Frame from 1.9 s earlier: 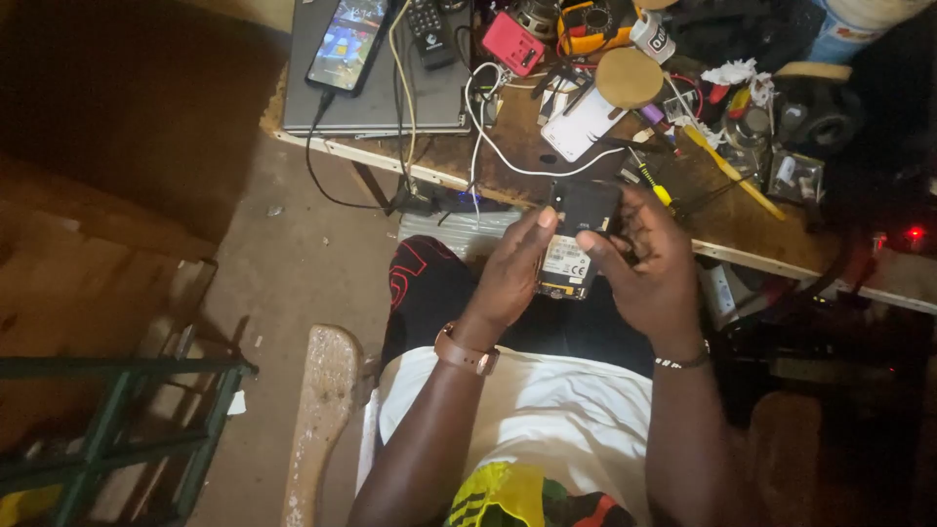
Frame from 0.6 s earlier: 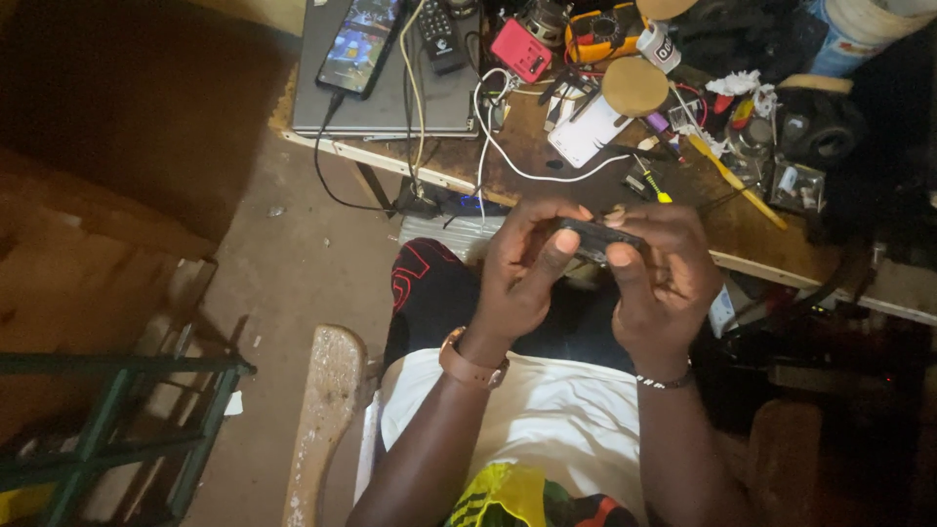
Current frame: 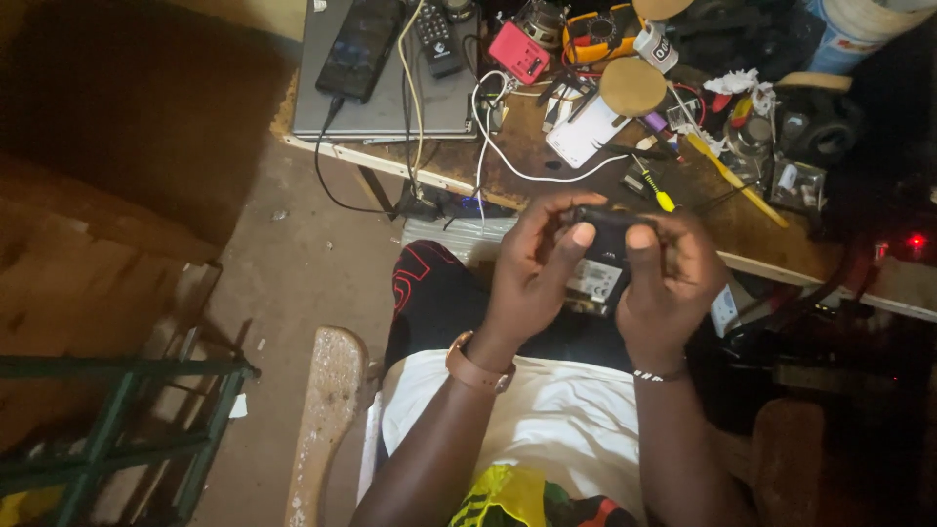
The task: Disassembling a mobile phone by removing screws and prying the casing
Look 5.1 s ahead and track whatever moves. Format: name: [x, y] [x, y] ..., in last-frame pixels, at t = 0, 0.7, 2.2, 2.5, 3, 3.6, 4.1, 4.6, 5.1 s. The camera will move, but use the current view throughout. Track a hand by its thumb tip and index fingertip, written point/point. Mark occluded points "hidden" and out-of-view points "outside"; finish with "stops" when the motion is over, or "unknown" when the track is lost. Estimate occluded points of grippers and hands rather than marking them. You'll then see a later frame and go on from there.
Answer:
black smartphone with exposed back and white label: [597, 261] [588, 257] [581, 272] [640, 293] [603, 264] [639, 299] [625, 298] [616, 300] [616, 297]
left hand: [587, 226]/[597, 201] [549, 212]/[554, 246] [545, 232]/[571, 180] [601, 265]/[636, 201] [607, 263]/[610, 185] [594, 280]/[617, 261] [589, 286]/[611, 270] [578, 281]/[605, 277] [579, 278]/[609, 273]
right hand: [643, 229]/[634, 228] [631, 225]/[626, 286] [609, 250]/[603, 253] [653, 246]/[619, 243] [632, 247]/[636, 243] [614, 288]/[635, 282] [610, 286]/[626, 289] [607, 291]/[622, 300] [608, 295]/[625, 301]

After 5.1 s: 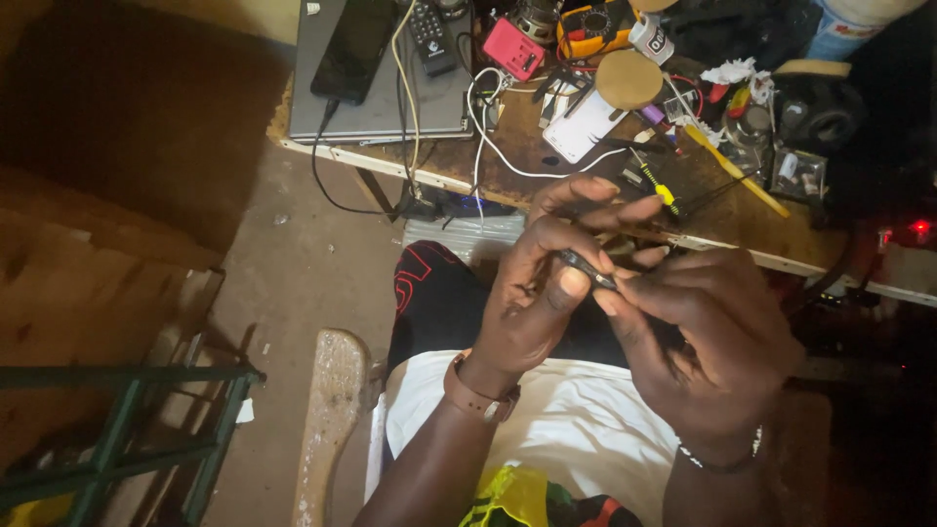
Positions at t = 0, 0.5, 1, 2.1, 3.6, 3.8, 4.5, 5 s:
black smartphone with exposed back and white label: [612, 290] [626, 296] [618, 291] [594, 231] [416, 196] [401, 193] [429, 188] [477, 205]
small black plastic phone cover piece: [553, 98] [553, 98] [553, 98] [553, 98] [553, 98] [553, 98] [615, 106] [653, 198]
left hand: [574, 271]/[605, 266] [566, 266]/[593, 259] [562, 261]/[589, 253] [555, 230]/[571, 150] [357, 169]/[422, 127] [355, 166]/[377, 116] [369, 157]/[448, 136] [457, 174]/[458, 127]
right hand: [604, 288]/[622, 293] [618, 297]/[628, 279] [611, 290]/[628, 285] [627, 238]/[632, 200] [589, 115]/[584, 101] [583, 108]/[589, 95] [641, 105]/[648, 99] [653, 207]/[666, 208]

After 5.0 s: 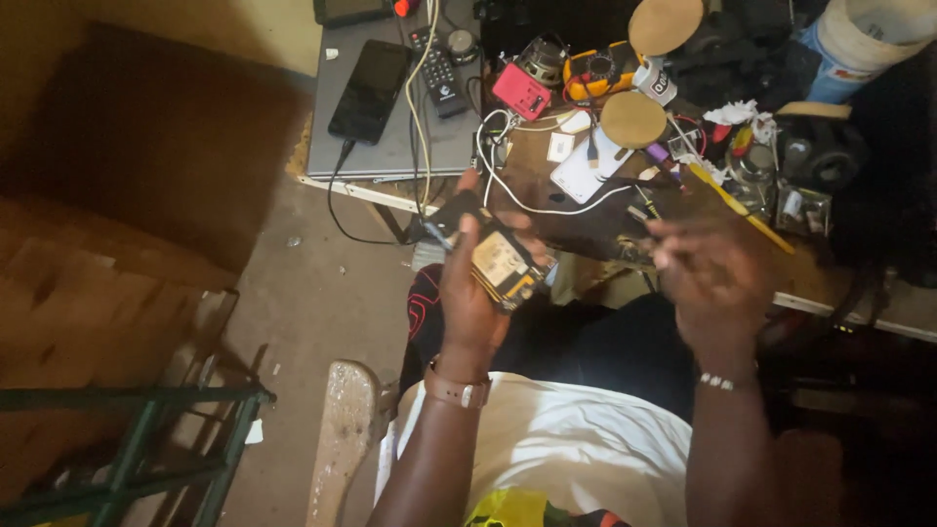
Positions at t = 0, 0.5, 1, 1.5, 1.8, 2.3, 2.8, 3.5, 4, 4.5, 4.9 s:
black smartphone with exposed back and white label: [486, 250] [574, 289] [578, 296] [595, 303] [584, 301] [574, 306] [556, 300] [547, 300] [543, 301] [545, 301] [560, 302]
small black plastic phone cover piece: [656, 246] [645, 295] [654, 301] [648, 311] [628, 321] [666, 300] [597, 345] [580, 342] [580, 342] [580, 343] [598, 348]
left hand: [467, 223]/[468, 176] [611, 291]/[588, 197] [613, 297]/[600, 207] [636, 308]/[621, 224] [622, 299]/[601, 214] [514, 264]/[586, 217] [478, 273]/[544, 196] [478, 277]/[548, 205] [552, 310]/[535, 213] [547, 285]/[540, 206] [565, 305]/[533, 204]
right hand: [656, 252]/[668, 255] [669, 321]/[676, 333] [684, 326]/[692, 328] [659, 293]/[658, 266] [616, 368]/[655, 264] [650, 339]/[688, 266] [561, 351]/[613, 297] [548, 359]/[593, 306] [552, 368]/[594, 297] [606, 336]/[592, 340] [605, 354]/[614, 350]

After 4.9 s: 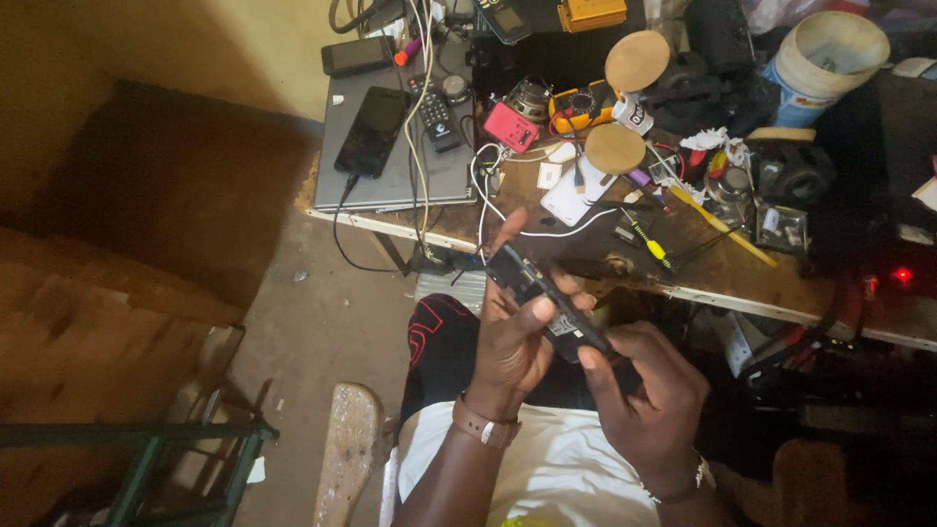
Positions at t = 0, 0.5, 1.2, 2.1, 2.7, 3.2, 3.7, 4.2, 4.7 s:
black smartphone with exposed back and white label: [546, 305] [541, 310] [539, 310] [613, 342] [647, 361] [644, 357] [628, 358] [629, 373] [646, 423]
left hand: [549, 303]/[520, 219] [554, 310]/[521, 211] [544, 312]/[513, 220] [592, 338]/[607, 319] [612, 351]/[638, 334] [630, 352]/[656, 331] [601, 324]/[616, 297] [628, 361]/[630, 325] [622, 421]/[633, 406]
right hand: [589, 349]/[598, 347] [581, 362]/[576, 352] [573, 349]/[583, 339] [630, 355]/[636, 341] [643, 362]/[665, 355] [663, 361]/[672, 349] [652, 332]/[650, 330] [643, 365]/[684, 356] [637, 444]/[657, 407]

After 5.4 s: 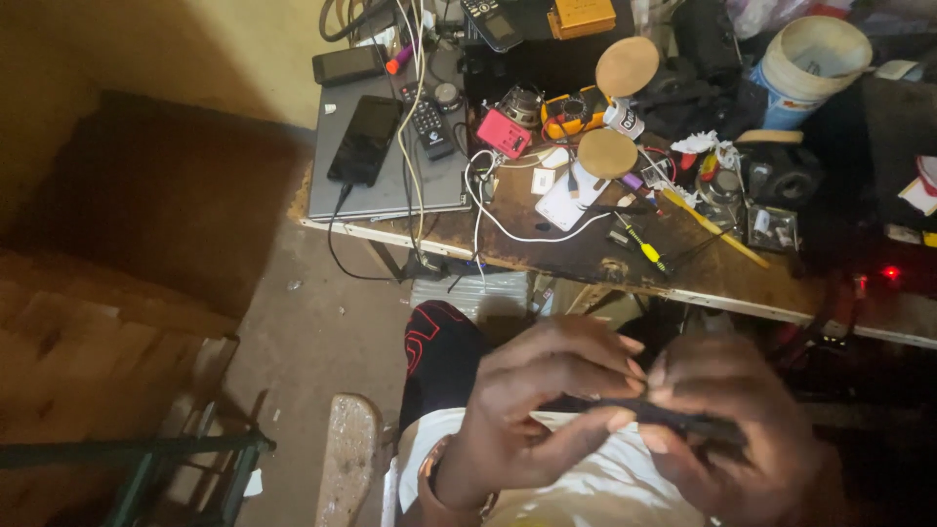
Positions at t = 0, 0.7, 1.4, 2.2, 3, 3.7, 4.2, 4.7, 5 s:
black smartphone with exposed back and white label: [644, 413] [637, 402] [637, 337] [648, 365] [639, 342] [643, 366] [641, 366] stops
left hand: [621, 417]/[634, 392] [602, 405]/[616, 387] [608, 336]/[625, 298] [608, 357]/[617, 348] [604, 345]/[616, 294] [587, 343]/[614, 346] [612, 370]/[623, 345] [611, 361]/[620, 349] [607, 359]/[615, 348]
right hand: [650, 431]/[659, 391] [691, 442]/[680, 391] [633, 348]/[640, 320] [634, 372]/[647, 357] [630, 348]/[634, 331] [625, 365]/[630, 350] [640, 366]/[639, 354] [635, 368]/[637, 357] [631, 373]/[633, 359]

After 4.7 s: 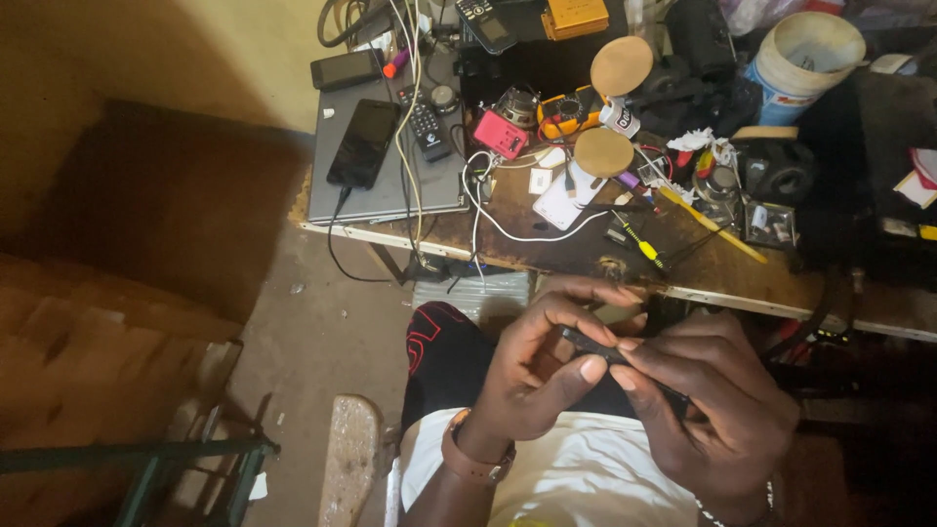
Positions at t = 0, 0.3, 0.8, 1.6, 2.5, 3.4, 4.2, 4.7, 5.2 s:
black smartphone with exposed back and white label: [622, 360] [621, 362] [622, 375] [614, 358] [593, 315] [605, 323] [572, 351] [445, 280] [463, 227]
small black plastic phone cover piece: hidden hidden hidden hidden [531, 295] [540, 317] [541, 382] [448, 315] [464, 262]
left hand: [596, 356]/[606, 344] [593, 354]/[601, 343] [596, 374]/[613, 360] [570, 348]/[580, 331] [543, 286]/[548, 268] [559, 296]/[568, 289] [556, 326]/[570, 320] [411, 261]/[456, 244] [423, 210]/[469, 189]
right hand: [622, 363]/[624, 352] [618, 368]/[620, 354] [617, 366]/[620, 364] [617, 364]/[621, 349] [651, 313]/[631, 296] [688, 319]/[630, 285] [618, 309]/[588, 294] [703, 349]/[694, 292] [708, 396]/[678, 348]

